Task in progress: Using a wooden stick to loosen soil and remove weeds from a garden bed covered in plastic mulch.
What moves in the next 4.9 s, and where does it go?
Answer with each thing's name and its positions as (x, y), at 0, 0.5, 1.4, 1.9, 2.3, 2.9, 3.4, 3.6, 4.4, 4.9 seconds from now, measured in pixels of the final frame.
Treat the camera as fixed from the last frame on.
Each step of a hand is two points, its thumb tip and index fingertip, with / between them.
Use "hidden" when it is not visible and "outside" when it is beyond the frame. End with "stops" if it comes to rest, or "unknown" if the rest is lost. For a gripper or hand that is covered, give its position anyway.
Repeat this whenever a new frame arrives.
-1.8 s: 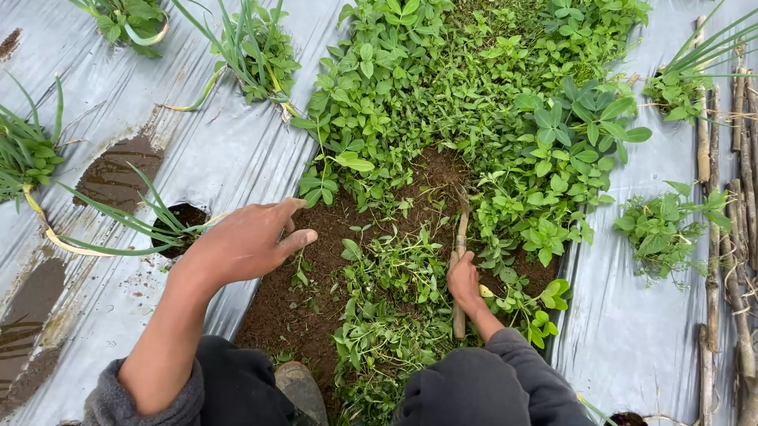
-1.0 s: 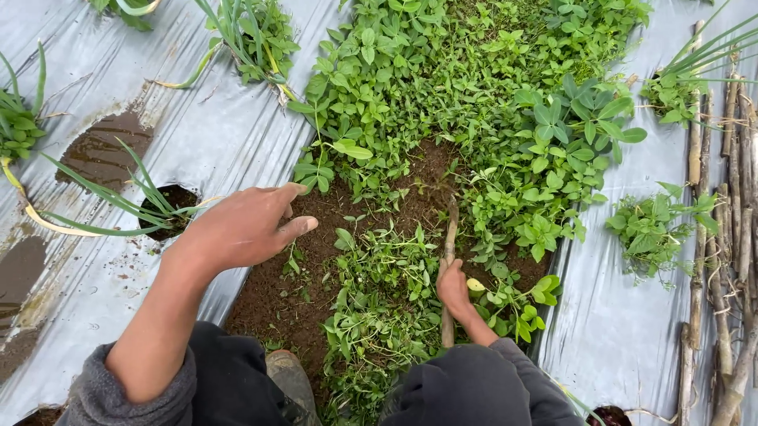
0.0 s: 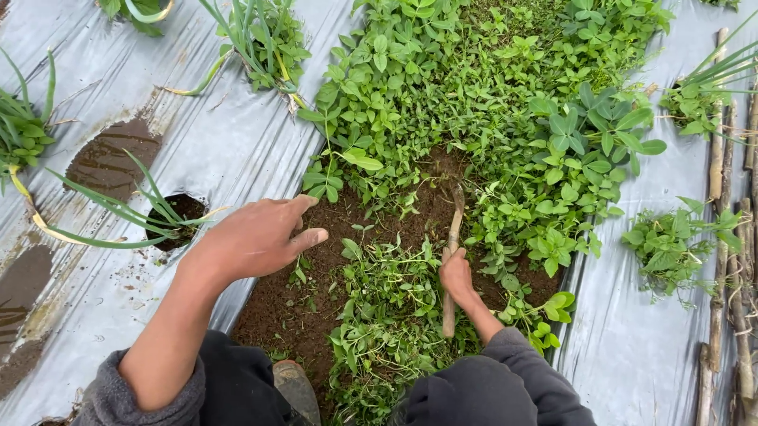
sickle with wooden handle: (455, 231) (461, 213) (458, 254) (495, 266) (512, 224) (370, 225) (326, 292) (353, 258) (404, 223) (374, 235)
pile of uprooted weeds: (388, 319) (388, 319) (388, 319) (388, 319) (388, 319) (388, 319) (393, 326) (398, 321) (404, 313) (404, 313)
left hand: (324, 233)/(312, 205) (336, 232)/(323, 205) (377, 228)/(364, 202) (433, 242)/(453, 217) (430, 266)/(418, 256) (345, 249)/(346, 239) (303, 312)/(298, 303) (339, 285)/(330, 275) (397, 238)/(384, 241) (361, 254)/(355, 266)
right hand: (442, 252)/(455, 256) (456, 224)/(460, 233) (453, 283)/(454, 290) (499, 304)/(497, 313) (515, 248)/(495, 259) (389, 286)/(398, 275) (386, 314)/(391, 301) (397, 285)/(408, 256) (449, 299)/(453, 279) (445, 327)/(448, 306)

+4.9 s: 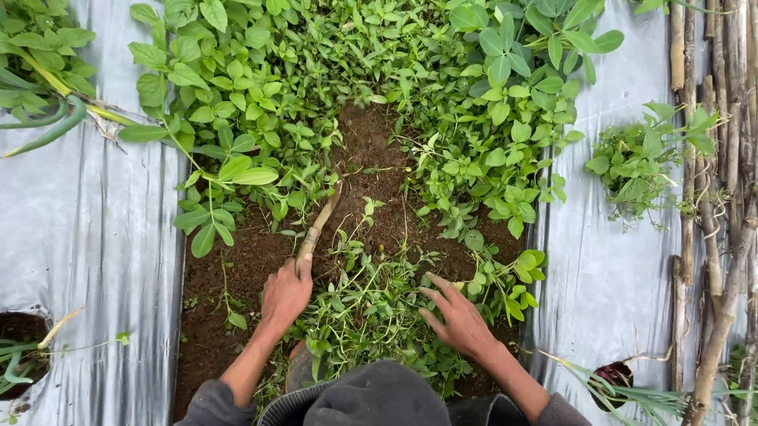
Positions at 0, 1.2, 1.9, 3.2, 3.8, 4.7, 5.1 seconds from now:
sickle with wooden handle: (314, 233) (315, 236) (309, 327) (318, 341) (315, 263) (327, 240) (328, 221)
pile of uprooted weeds: (373, 314) (373, 314) (373, 314) (369, 346) (371, 335) (373, 327) (373, 327)
left hand: (305, 262)/(305, 274) (307, 264)/(309, 285) (274, 378)/(268, 386) (292, 380)/(308, 354) (309, 297)/(302, 285) (327, 255)/(313, 264) (326, 235)/(311, 235)
right hand: (420, 312)/(418, 288) (410, 307)/(407, 291) (407, 299)/(405, 287) (385, 293)/(393, 281) (389, 321)/(391, 302) (402, 309)/(404, 298) (401, 309)/(405, 297)

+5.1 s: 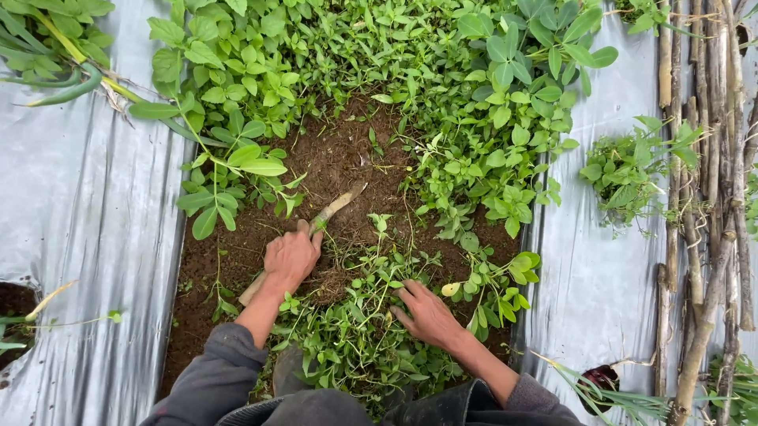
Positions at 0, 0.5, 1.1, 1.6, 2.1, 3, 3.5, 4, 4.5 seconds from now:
sickle with wooden handle: (322, 218) (320, 247) (304, 227) (336, 150) (312, 263) (309, 266) (335, 194) (313, 258) (303, 268)
left hand: (320, 231)/(304, 232) (308, 266)/(301, 280) (295, 251)/(291, 264) (338, 187)/(331, 198) (302, 288)/(298, 308) (298, 292)/(298, 307) (328, 213)/(322, 227) (304, 285)/(299, 305) (300, 290)/(294, 310)

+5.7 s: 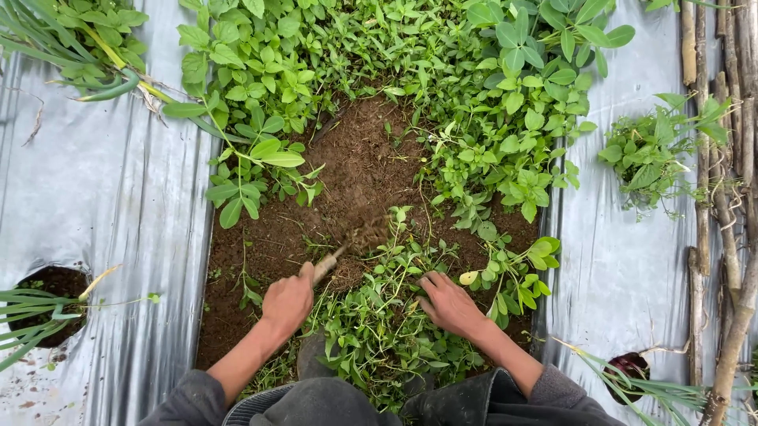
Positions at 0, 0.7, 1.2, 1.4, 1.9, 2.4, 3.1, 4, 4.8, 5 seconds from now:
sickle with wooden handle: (324, 265) (343, 217) (284, 212) (322, 251) (321, 257) (324, 223) (328, 214) stops
left hand: (314, 286)/(308, 288) (328, 233)/(325, 228) (278, 234)/(269, 224) (314, 283)/(308, 265) (310, 284)/(307, 270) (315, 249)/(304, 247) (310, 247)/(299, 243) (311, 244)/(300, 230) stops
right hand: (419, 301)/(419, 290) (422, 306)/(421, 292) (426, 306)/(424, 293) (430, 308)/(429, 296) (425, 333)/(421, 321) (470, 262)/(483, 250) (397, 279)/(399, 277) (442, 196)/(448, 196) (461, 160)/(472, 161) (461, 160)/(473, 168)

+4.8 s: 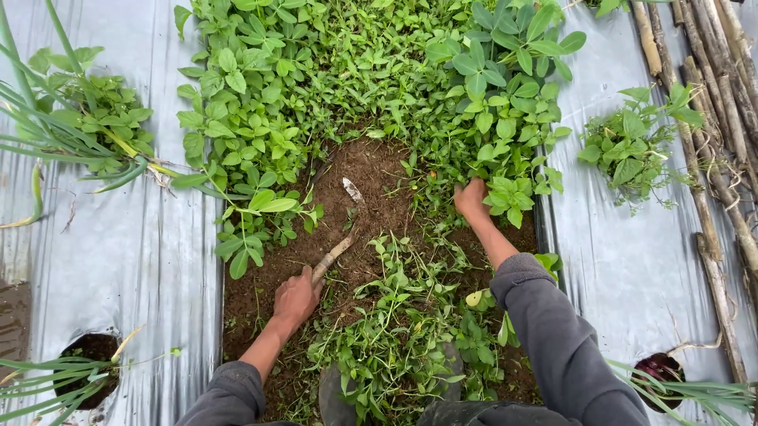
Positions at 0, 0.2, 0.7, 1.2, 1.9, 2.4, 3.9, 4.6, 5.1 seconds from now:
long wooden stick: hidden hidden hidden (725, 99) (672, 158) stops
left hand: (322, 286)/(309, 272) (324, 285)/(310, 274) (325, 285)/(314, 280) (322, 285)/(312, 285) (324, 288)/(313, 288) stops
right hand: (458, 184)/(470, 182) (456, 184)/(471, 189) (463, 178)/(478, 186) (642, 203)/(639, 199) (502, 204)/(494, 176) (531, 166)/(547, 168) (482, 246)/(477, 233) (466, 239)/(481, 222) (516, 205)/(520, 208)

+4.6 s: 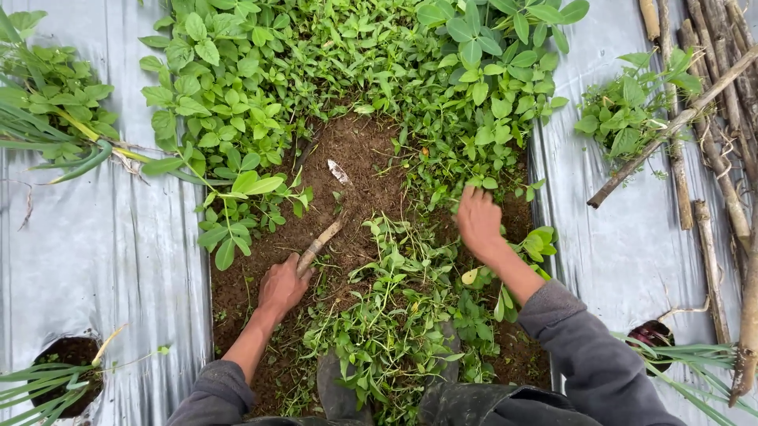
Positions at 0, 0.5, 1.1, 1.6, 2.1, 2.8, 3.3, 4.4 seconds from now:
sickle with wooden handle: (319, 244) (319, 243) (319, 242) (320, 243) (319, 242) (318, 243) (315, 243) (365, 221)
long wooden stick: (678, 123) (678, 123) (678, 123) (678, 123) (678, 123) (678, 123) (678, 123) (699, 115)
left hand: (314, 276)/(303, 277) (312, 276)/(302, 278) (313, 278)/(303, 280) (313, 278)/(302, 280) (311, 276)/(301, 279) (312, 277)/(302, 279) (310, 277)/(300, 279) (355, 244)/(342, 237)
right hand: (457, 216)/(472, 198) (506, 179)/(509, 183) (505, 139)/(508, 132) (486, 174)/(491, 188) (475, 181)/(474, 173) (436, 267)/(426, 259) (469, 155)/(476, 155) (587, 212)/(595, 240)

